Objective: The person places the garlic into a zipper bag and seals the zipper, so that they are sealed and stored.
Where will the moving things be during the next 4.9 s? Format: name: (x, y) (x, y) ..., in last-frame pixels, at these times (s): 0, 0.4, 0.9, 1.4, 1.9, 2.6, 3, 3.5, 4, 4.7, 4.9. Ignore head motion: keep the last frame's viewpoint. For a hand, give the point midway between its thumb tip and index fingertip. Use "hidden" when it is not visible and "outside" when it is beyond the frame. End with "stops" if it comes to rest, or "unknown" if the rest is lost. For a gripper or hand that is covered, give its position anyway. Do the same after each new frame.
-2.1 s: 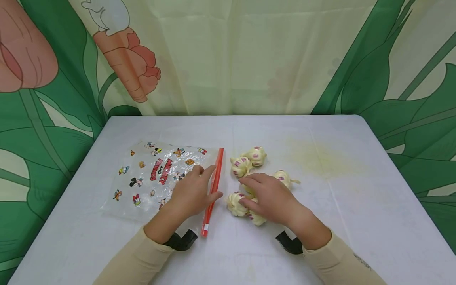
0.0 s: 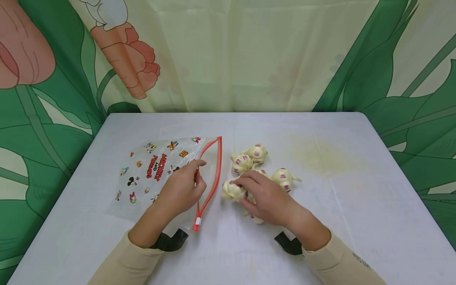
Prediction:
clear cartoon-print zipper bag with red zipper: (163, 177) (166, 178) (173, 179) (175, 176) stops
white garlic bulb: (234, 190) (231, 179) (224, 178) (223, 179) (210, 170) (167, 154) stops
white garlic bulb: (257, 215) (257, 215) (257, 215) (257, 215) (257, 215) (257, 215) (257, 215) (257, 215) (260, 209) (254, 200) (247, 187)
left hand: (205, 173) (209, 175) (214, 176) stops
right hand: (240, 192) (239, 183) (231, 181) (228, 181) (229, 179) (234, 181) (244, 185) (266, 194) (276, 210) (273, 201) (267, 191)

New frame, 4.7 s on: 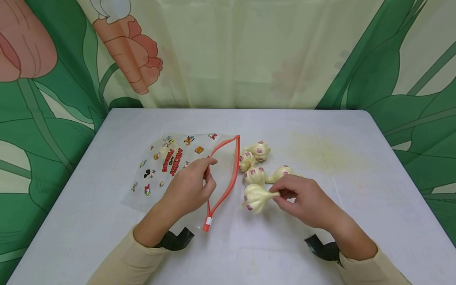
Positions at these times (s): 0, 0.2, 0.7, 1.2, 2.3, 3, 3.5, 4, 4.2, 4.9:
white garlic bulb: (256, 198) (250, 184) (228, 173) (220, 172) hidden hidden hidden hidden hidden hidden
white garlic bulb: (255, 177) (255, 177) (255, 177) (255, 177) (255, 177) (255, 177) (252, 177) (248, 180) (248, 182) (246, 186)
right hand: (276, 198) (270, 188) (247, 178) (237, 179) (239, 173) (255, 174) (260, 177) (254, 182) (253, 184) (251, 186)

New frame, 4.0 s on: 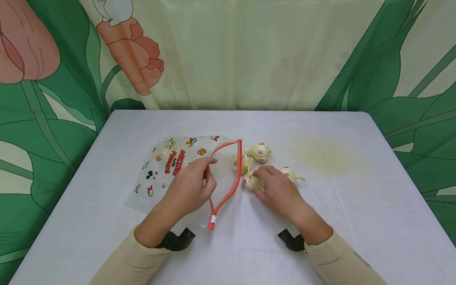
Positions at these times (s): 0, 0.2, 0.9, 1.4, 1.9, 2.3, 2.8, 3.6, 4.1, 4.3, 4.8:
white garlic bulb: (252, 181) (251, 184) (249, 187) (246, 179) (235, 185) (232, 184) (224, 181) (213, 179) stops
right hand: (256, 184) (255, 186) (253, 188) (251, 182) (244, 187) (248, 184) (243, 183) (222, 190) (218, 189) (223, 189) (245, 181)

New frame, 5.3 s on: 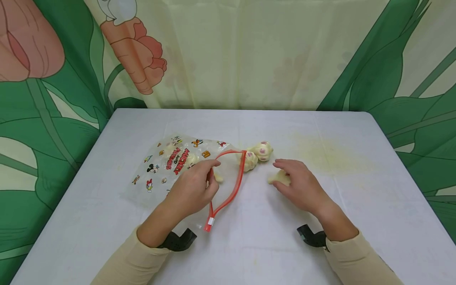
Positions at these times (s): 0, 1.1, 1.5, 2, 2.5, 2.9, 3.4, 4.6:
white garlic bulb: (284, 178) (283, 181) (277, 182) (259, 178) (238, 181) (231, 182) (223, 185) hidden
right hand: (277, 174) (281, 182) (277, 179) (273, 179) (256, 185) (250, 186) (245, 189) (220, 187)

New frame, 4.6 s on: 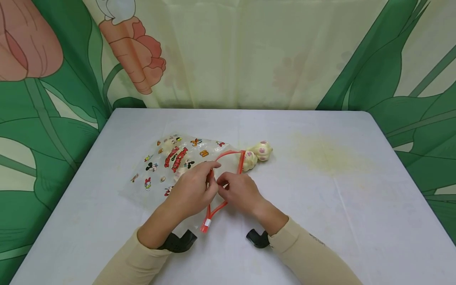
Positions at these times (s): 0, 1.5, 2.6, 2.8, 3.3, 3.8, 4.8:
white garlic bulb: (249, 160) (250, 162) (249, 180) (250, 180) (249, 179) (249, 179) (229, 174)
right hand: (219, 187) (249, 159) (255, 170) (261, 173) (263, 180) (263, 178) (248, 176)

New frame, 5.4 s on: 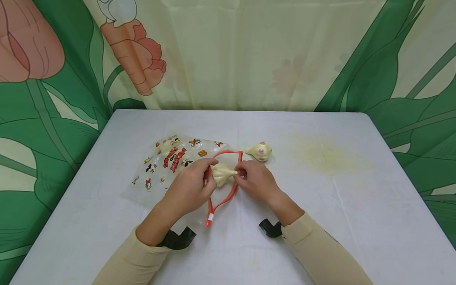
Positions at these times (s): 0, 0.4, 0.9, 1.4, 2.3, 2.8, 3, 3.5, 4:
right hand: (238, 176) (230, 175) (223, 175) (220, 178) (213, 188) (233, 170) (249, 157) (261, 145) (264, 146)

